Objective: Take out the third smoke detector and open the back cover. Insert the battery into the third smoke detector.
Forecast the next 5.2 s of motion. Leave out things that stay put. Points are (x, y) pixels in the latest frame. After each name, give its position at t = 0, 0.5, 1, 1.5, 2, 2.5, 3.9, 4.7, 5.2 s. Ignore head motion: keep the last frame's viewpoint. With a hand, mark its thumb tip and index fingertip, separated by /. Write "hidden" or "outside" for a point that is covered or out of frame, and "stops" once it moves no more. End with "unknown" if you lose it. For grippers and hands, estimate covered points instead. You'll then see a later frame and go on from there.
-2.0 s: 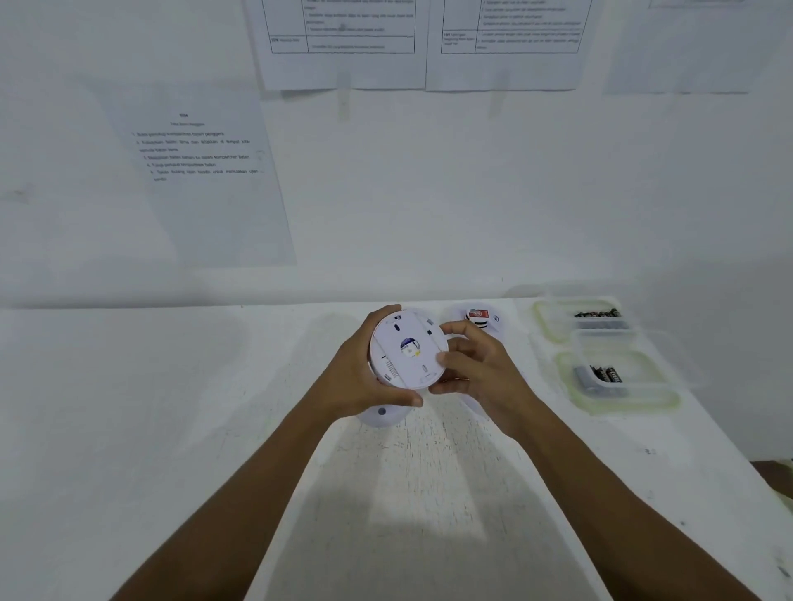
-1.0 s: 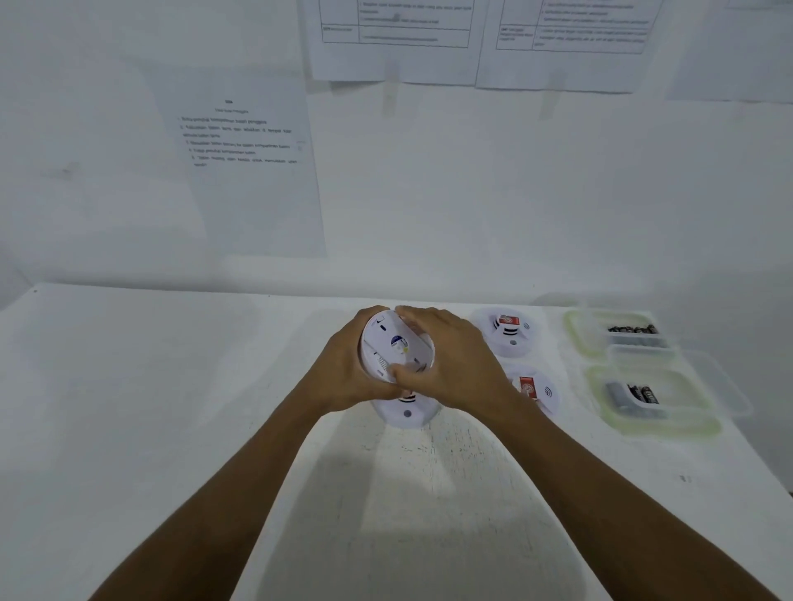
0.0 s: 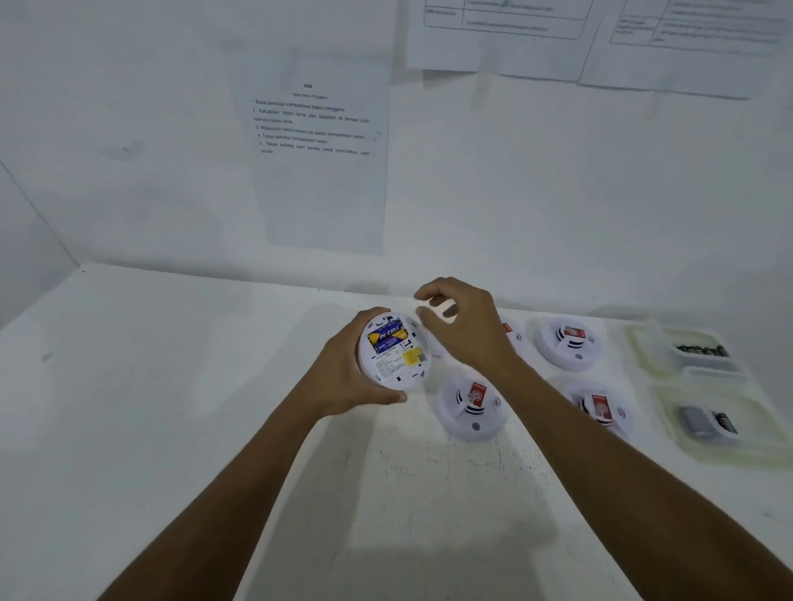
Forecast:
round white smoke detector: (393, 351) (524, 377) (622, 408) (691, 426) (736, 435) (742, 427) (720, 391) (684, 361) (696, 364)
blue and yellow battery: (385, 330) (530, 352) (638, 388) (772, 402) (752, 427) hidden (749, 426) stops
blue and yellow battery: (390, 341) (491, 366) (605, 395) (737, 428) (789, 438) outside (784, 432) stops
left hand: (410, 393)/(394, 319) (536, 426)/(539, 338) (651, 460)/(628, 379) (719, 486)/(687, 387) (765, 494)/(730, 394) (783, 485)/(734, 388) (737, 447)/(720, 354) (707, 409)/(680, 323) (717, 411)/(700, 327)
right hand: (421, 309)/(418, 299) (512, 361)/(535, 328) (626, 399)/(645, 367) (769, 387)/(777, 373) (750, 416)/(750, 409) (758, 409)/(754, 404) (749, 415)/(752, 412) (680, 354)/(685, 339) (737, 329)/(737, 322)

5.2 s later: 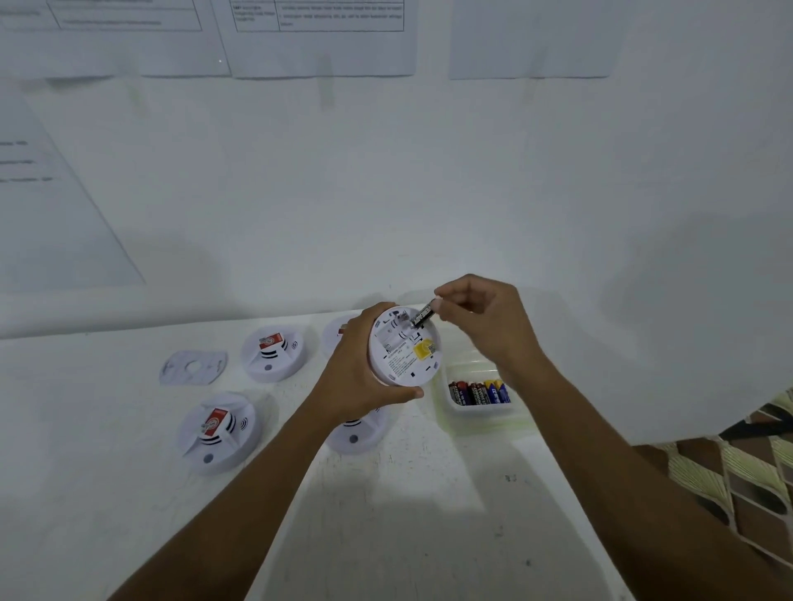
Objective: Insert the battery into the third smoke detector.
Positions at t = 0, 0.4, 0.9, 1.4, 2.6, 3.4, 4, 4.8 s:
round white smoke detector: (404, 347) (403, 354) (411, 352) (401, 345) (400, 377) (389, 393) (170, 409) (23, 420)
white plastic back cover: (193, 367) (193, 367) (193, 367) (193, 367) (193, 367) (193, 367) (187, 361) (178, 353)
black battery: (424, 315) (399, 344) (406, 341) (397, 336) hidden (384, 382) (164, 398) (16, 411)
black battery: hidden hidden hidden hidden (390, 358) (377, 369) (156, 387) (8, 401)
left hand: (427, 390)/(404, 309) (430, 395)/(407, 314) (429, 399)/(409, 313) (418, 390)/(399, 308) (427, 424)/(413, 339) (405, 443)/(389, 350) (191, 465)/(167, 369) (48, 474)/(26, 381)
right hand: (433, 305)/(436, 298) (419, 330)/(415, 320) (475, 304)/(464, 301) (456, 330)/(459, 314) (391, 373)/(397, 361) (391, 359)/(408, 356) (249, 367)/(247, 366) (176, 351)/(167, 331)

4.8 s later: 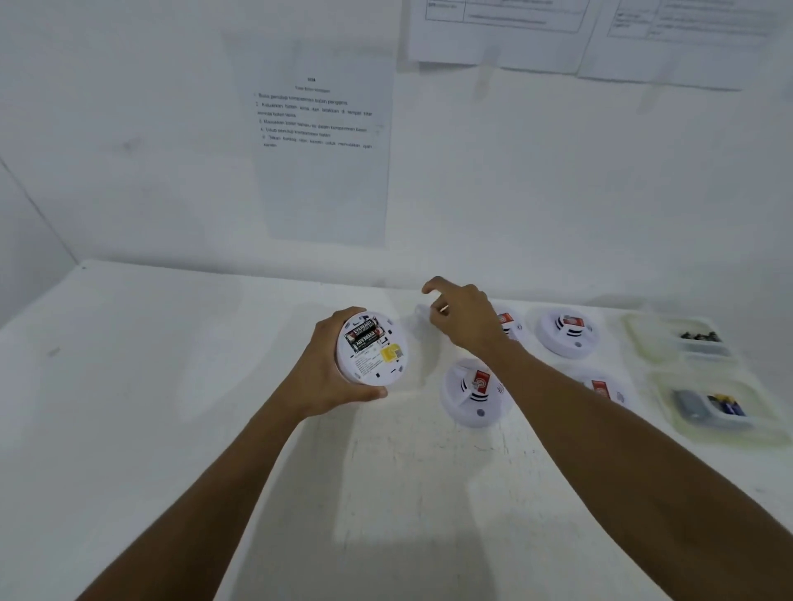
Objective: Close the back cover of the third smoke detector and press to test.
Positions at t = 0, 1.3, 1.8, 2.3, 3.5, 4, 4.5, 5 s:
round white smoke detector: (370, 348) (553, 369) (550, 359) (567, 365) (569, 352) (571, 344) (567, 344) (563, 345)
white plastic back cover: (429, 315) (543, 364) (549, 356) hidden hidden hidden hidden hidden
left hand: (389, 396)/(372, 316) (577, 412)/(565, 338) (594, 406)/(550, 329) (572, 384)/(555, 325) (557, 359)/(547, 320) (559, 349)/(552, 311) (558, 351)/(545, 314) (553, 351)/(541, 315)
right hand: (436, 313)/(427, 294) (538, 377)/(535, 341) (553, 360)/(551, 335) (599, 348)/(599, 323) (571, 372)/(590, 329) (572, 361)/(593, 320) (566, 360)/(586, 322) (580, 354)/(581, 322)

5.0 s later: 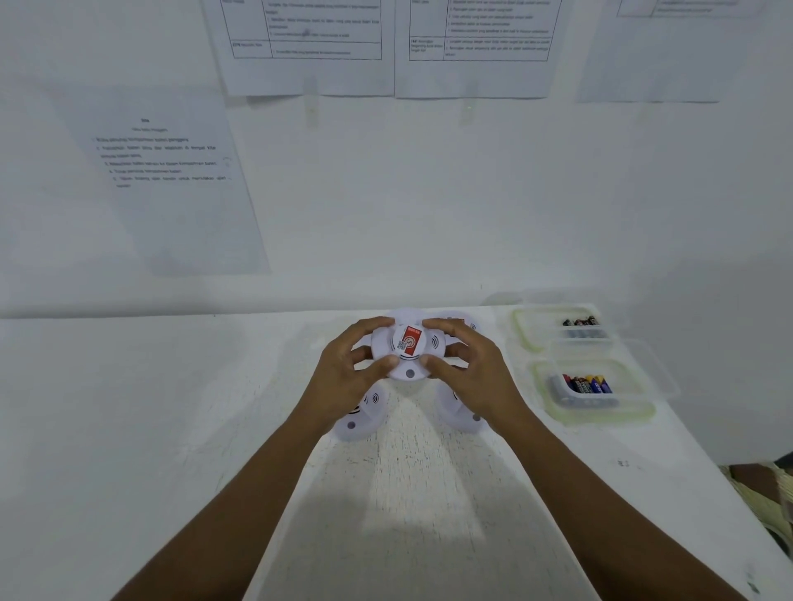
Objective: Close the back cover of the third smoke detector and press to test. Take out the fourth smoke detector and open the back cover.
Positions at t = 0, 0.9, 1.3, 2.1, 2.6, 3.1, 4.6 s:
round white smoke detector: (409, 348) (405, 346) (404, 348) (400, 348) (378, 347) (362, 343) (308, 343)
left hand: (398, 355)/(390, 322) (395, 352)/(388, 319) (394, 353)/(387, 319) (389, 361)/(382, 322) (366, 358)/(358, 319) (348, 351)/(341, 315) (378, 353)/(374, 314)
right hand: (423, 355)/(425, 323) (419, 352)/(421, 321) (418, 353)/(420, 321) (411, 359)/(415, 322) (386, 357)/(391, 320) (367, 351)/(376, 316) (402, 350)/(398, 325)

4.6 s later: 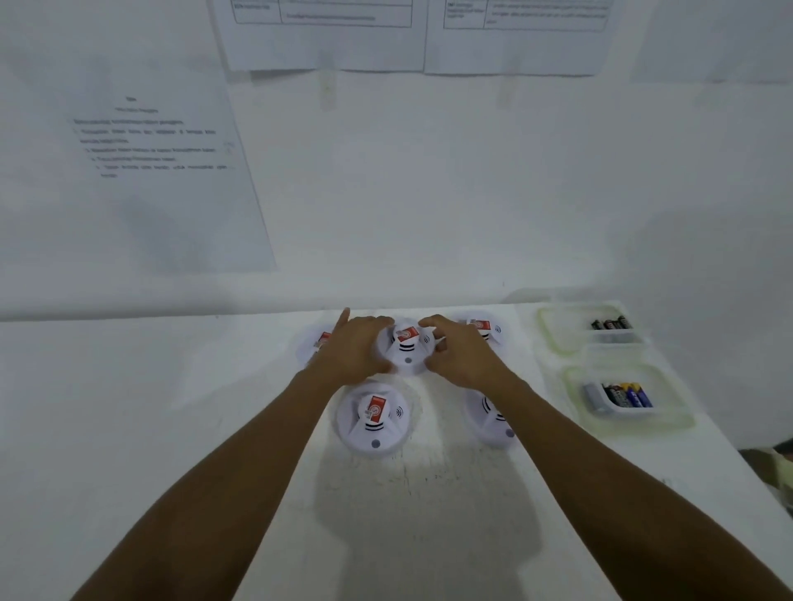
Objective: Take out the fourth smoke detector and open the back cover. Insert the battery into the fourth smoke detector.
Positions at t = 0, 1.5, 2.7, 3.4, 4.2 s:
round white smoke detector: (406, 344) (448, 378) (360, 364) (417, 363) (439, 370)
white plastic back cover: hidden (452, 376) (423, 353) hidden hidden
blue and yellow battery: hidden hidden (346, 345) (414, 339) (443, 351)
blue and yellow battery: hidden hidden (354, 356) (422, 348) (450, 356)
left hand: (399, 361)/(392, 317) (465, 432)/(451, 329) (382, 413)/(359, 331) (431, 408)/(415, 314) (455, 420)/(444, 326)
right hand: (425, 357)/(420, 330) (461, 395)/(471, 341) (430, 335)/(417, 337) (415, 354)/(430, 330) (434, 355)/(455, 329)

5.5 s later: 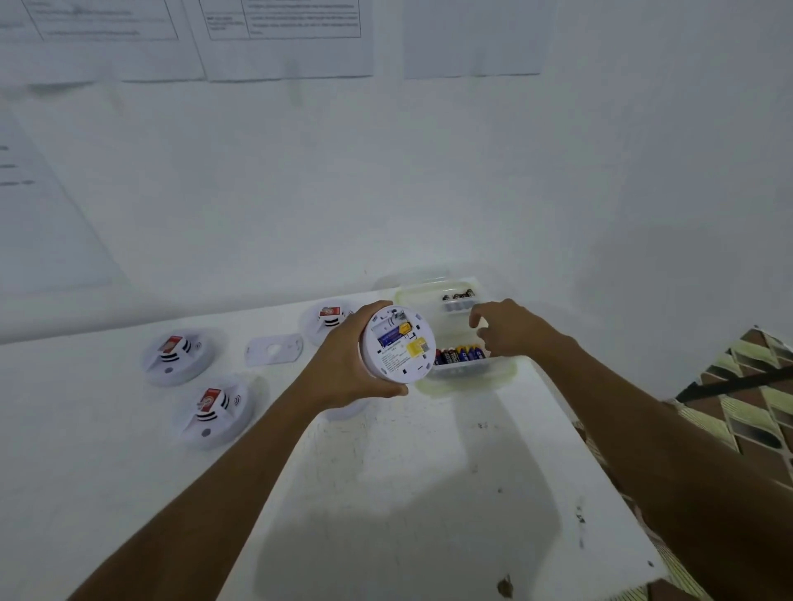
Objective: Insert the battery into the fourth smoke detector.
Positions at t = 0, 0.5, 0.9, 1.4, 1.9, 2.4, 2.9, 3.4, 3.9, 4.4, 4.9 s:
round white smoke detector: (398, 343) (402, 348) (404, 349) (404, 337) (403, 327) (391, 311) (382, 308) (388, 316) (378, 320) (378, 306) (376, 304)
blue and yellow battery: (394, 333) (399, 338) (400, 339) (407, 322) (458, 336) (496, 347) stops
black battery: hidden hidden hidden hidden hidden hidden (443, 293) (392, 301) (375, 313) (374, 297) (372, 296)
black battery: hidden hidden hidden hidden hidden hidden hidden hidden hidden (456, 294) (437, 286)
left hand: (408, 390)/(396, 310) (421, 391)/(403, 316) (423, 388)/(402, 322) (430, 373)/(403, 313) (418, 370)/(401, 291) (404, 353)/(384, 278) (395, 348)/(376, 277) (409, 354)/(390, 286) (395, 362)/(379, 291) (396, 344)/(371, 275) (394, 341)/(371, 273)
right hand: (484, 332)/(474, 330) (423, 334)/(416, 329) (419, 329)/(418, 323) (423, 312)/(427, 309) (483, 336)/(486, 341) (453, 282)/(454, 279) (433, 288)/(431, 279) (398, 288)/(403, 289) (399, 307)/(388, 299) (456, 293)/(450, 283) (431, 279)/(428, 269)

